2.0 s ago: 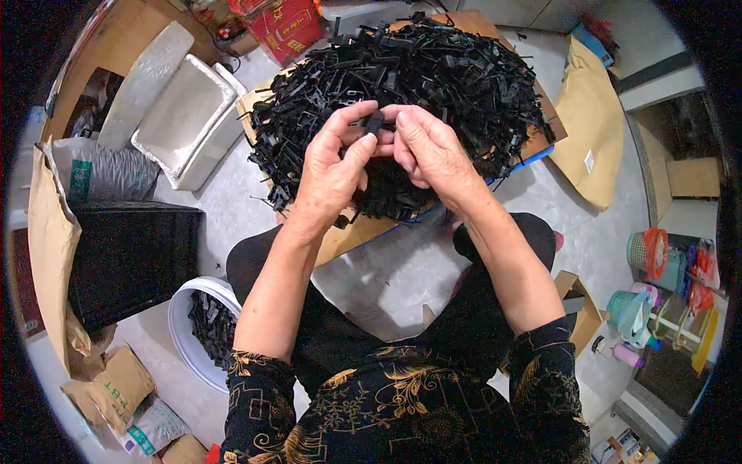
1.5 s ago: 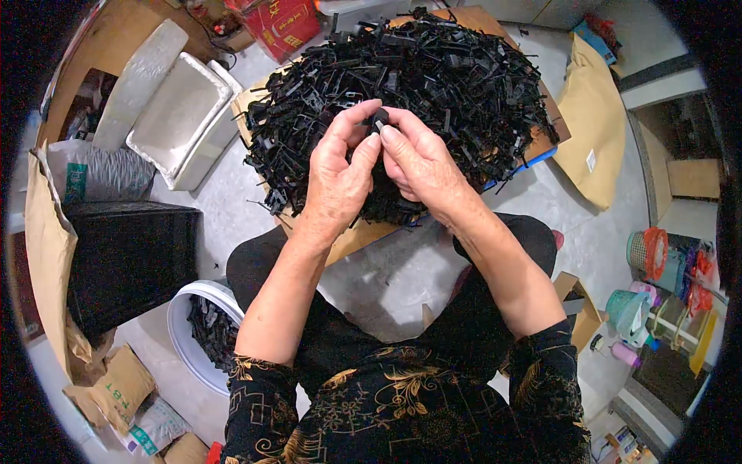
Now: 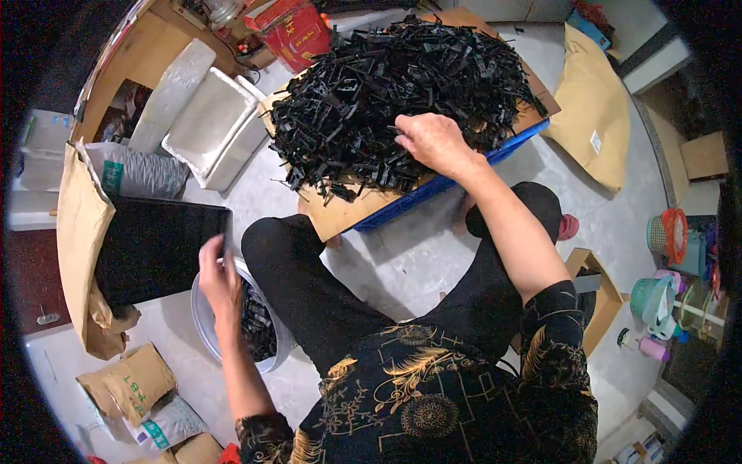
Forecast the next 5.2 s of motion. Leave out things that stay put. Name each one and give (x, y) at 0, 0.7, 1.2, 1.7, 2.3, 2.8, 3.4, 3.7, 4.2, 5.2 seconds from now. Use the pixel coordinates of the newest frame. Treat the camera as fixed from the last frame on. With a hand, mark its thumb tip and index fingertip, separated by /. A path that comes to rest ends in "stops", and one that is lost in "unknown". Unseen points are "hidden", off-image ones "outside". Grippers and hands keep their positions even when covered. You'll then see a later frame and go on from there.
small metal trimming blade: (395, 129) (436, 49) hidden hidden (378, 105) (370, 106) (395, 85) (392, 81) (393, 89) (366, 99)
small black plastic part: hidden (428, 87) (378, 109) (373, 107) (367, 105) (362, 108) (346, 98) (367, 107) (373, 110) (367, 94)
left hand: (226, 254)/(220, 240) (379, 99)/(374, 83) (389, 129)/(385, 99) (398, 133)/(398, 110) (384, 116)/(368, 96) (370, 116)/(357, 96) (335, 94)/(338, 77) (360, 102)/(373, 86) (382, 117)/(385, 93) (362, 106)/(364, 80)
right hand: (399, 142)/(408, 131) (414, 62)/(421, 70) (385, 116)/(388, 115) (383, 121)/(383, 119) (383, 105)/(385, 114) (374, 108)/(380, 116) (378, 95)/(373, 98) (379, 90)/(374, 91) (378, 103)/(376, 103) (368, 98)/(359, 91)

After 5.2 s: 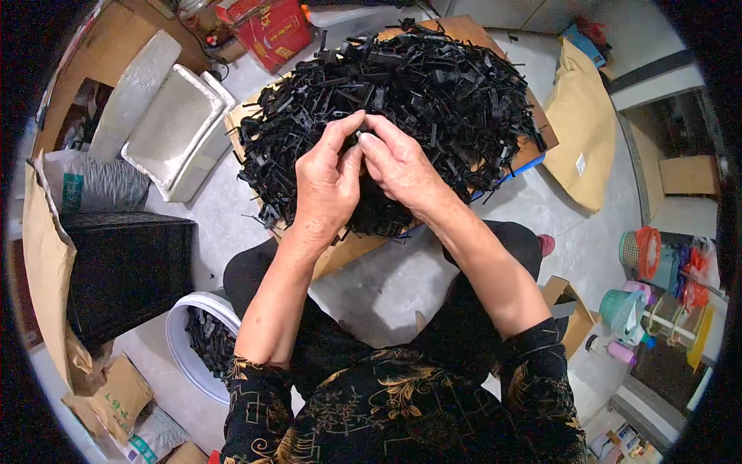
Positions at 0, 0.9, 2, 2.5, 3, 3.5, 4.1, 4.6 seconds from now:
small metal trimming blade: (359, 135) (391, 62) (394, 129) (377, 129) (361, 130) (356, 128) (397, 132) (395, 125)
small black plastic part: (362, 130) (359, 174) hidden hidden hidden hidden (329, 188) hidden
small black plastic part: hidden hidden (362, 137) (357, 128) (358, 122) (355, 126) (338, 135) (368, 150)
left hand: (355, 145)/(361, 114) (359, 140)/(367, 147) (372, 161)/(354, 116) (359, 148)/(355, 114) (358, 141)/(355, 111) (352, 142)/(351, 109) (336, 137)/(336, 107) (366, 155)/(372, 124)
right hand: (363, 136)/(351, 122) (395, 75)/(401, 56) (374, 144)/(374, 132) (384, 119)/(366, 121) (366, 128)/(354, 119) (356, 128)/(344, 116) (376, 145)/(371, 137) (376, 140)/(373, 141)

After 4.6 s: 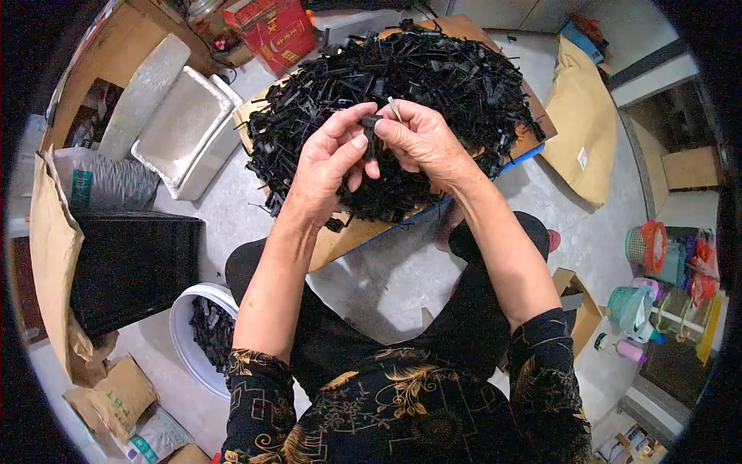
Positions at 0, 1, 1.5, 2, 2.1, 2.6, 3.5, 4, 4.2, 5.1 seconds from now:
small metal trimming blade: (394, 109) (356, 128) (338, 136) (383, 93) (383, 94) (399, 80) (392, 110) (372, 116) (365, 118) (372, 113)
small black plastic part: (370, 133) (346, 129) (304, 142) hidden hidden hidden hidden hidden hidden hidden
small black plastic part: hidden hidden hidden hidden hidden (368, 97) (354, 92) (356, 110) stops
left hand: (368, 137)/(373, 110) (359, 140)/(351, 117) (314, 152)/(303, 127) (211, 335)/(202, 319) (210, 314)/(200, 299) (346, 123)/(346, 108) (324, 100)/(341, 84) (363, 124)/(352, 98) (362, 128)/(354, 100) (353, 123)/(340, 90)
right hand: (376, 123)/(375, 125) (360, 132)/(363, 141) (357, 124)/(357, 125) (379, 106)/(393, 102) (378, 106)/(392, 103) (387, 91)/(390, 100) (374, 120)/(370, 122) (379, 112)/(364, 111) (371, 116)/(358, 110) (369, 115)/(361, 109)

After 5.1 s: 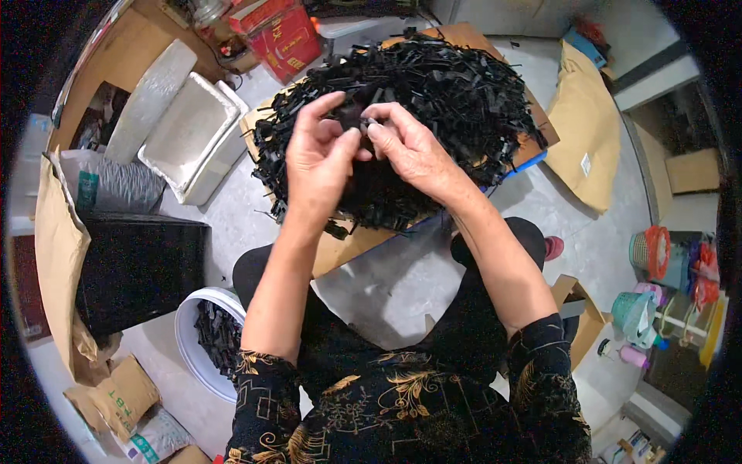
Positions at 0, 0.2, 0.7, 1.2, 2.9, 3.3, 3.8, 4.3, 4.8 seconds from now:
small metal trimming blade: (372, 123) (396, 119) (397, 123) (381, 126) (387, 91) (398, 96) (392, 121) (379, 123) (363, 126)
small black plastic part: (357, 123) (343, 129) (373, 151) (361, 148) hidden hidden hidden hidden hidden
small black plastic part: hidden hidden hidden hidden (360, 129) (369, 105) (370, 137) (363, 125) (362, 121)
left hand: (354, 133)/(341, 101) (346, 132)/(341, 106) (373, 154)/(378, 124) (374, 169)/(374, 129) (325, 124)/(334, 146) (343, 136)/(338, 119) (383, 156)/(375, 120) (366, 143)/(364, 113) (361, 138)/(362, 111)
right hand: (369, 126)/(361, 119) (381, 130)/(375, 130) (379, 140)/(384, 142) (363, 149)/(370, 150) (369, 98)/(373, 109) (378, 106)/(381, 114) (374, 138)/(381, 136) (384, 119)/(369, 122) (366, 126)/(355, 120)

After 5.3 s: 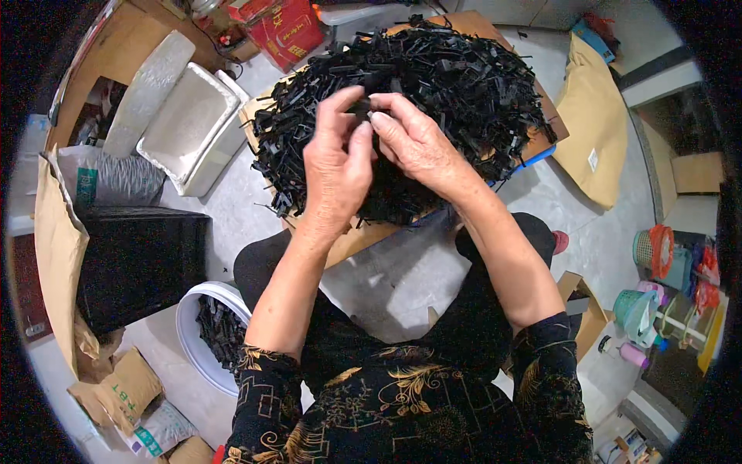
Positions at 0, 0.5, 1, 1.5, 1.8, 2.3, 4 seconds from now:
small metal trimming blade: (370, 115) (409, 102) (398, 110) (368, 129) (360, 121) (462, 64) (395, 92)
small black plastic part: (361, 109) (357, 118) (374, 132) (356, 127) (350, 121) (216, 195) hidden
left hand: (362, 127)/(357, 94) (351, 117)/(356, 94) (384, 149)/(383, 111) (375, 138)/(365, 118) (364, 135)/(355, 111) (232, 196)/(220, 180) (373, 134)/(361, 96)
right hand: (376, 117)/(367, 107) (390, 115)/(386, 115) (380, 126)/(384, 132) (375, 132)/(373, 142) (367, 126)/(367, 132) (444, 70)/(454, 57) (393, 96)/(380, 116)

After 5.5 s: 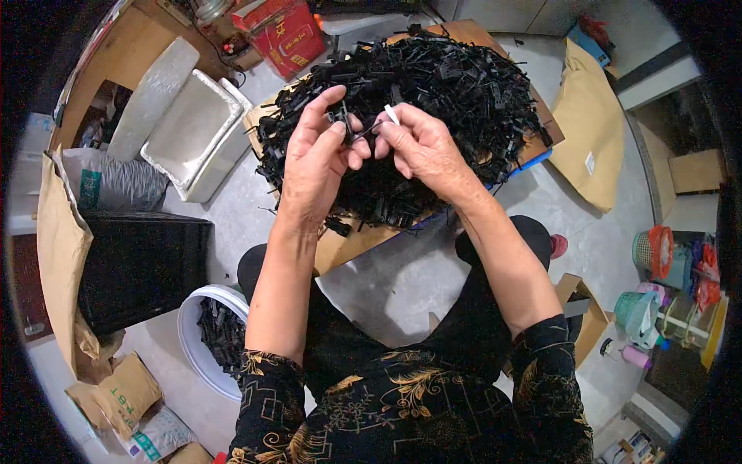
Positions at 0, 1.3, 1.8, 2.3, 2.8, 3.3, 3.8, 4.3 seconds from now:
small metal trimming blade: (392, 115) (375, 124) (367, 124) (389, 105) (408, 89) (448, 75) (427, 112) hidden
small black plastic part: (343, 123) (366, 122) (368, 118) (337, 115) (342, 145) (359, 160) (363, 181) (368, 204)
small black plastic part: hidden hidden hidden hidden hidden hidden (408, 142) (408, 174)
left hand: (344, 123)/(342, 91) (365, 136)/(367, 110) (365, 133)/(366, 107) (343, 129)/(337, 97) (335, 120)/(342, 116) (360, 128)/(364, 127) (367, 127)/(386, 125) (380, 146)/(415, 152)
right hand: (384, 123)/(378, 125) (384, 122)/(368, 119) (370, 124)/(357, 115) (384, 111)/(386, 100) (409, 99)/(425, 99) (442, 76)/(450, 76) (423, 125)/(420, 131) (420, 161)/(419, 167)

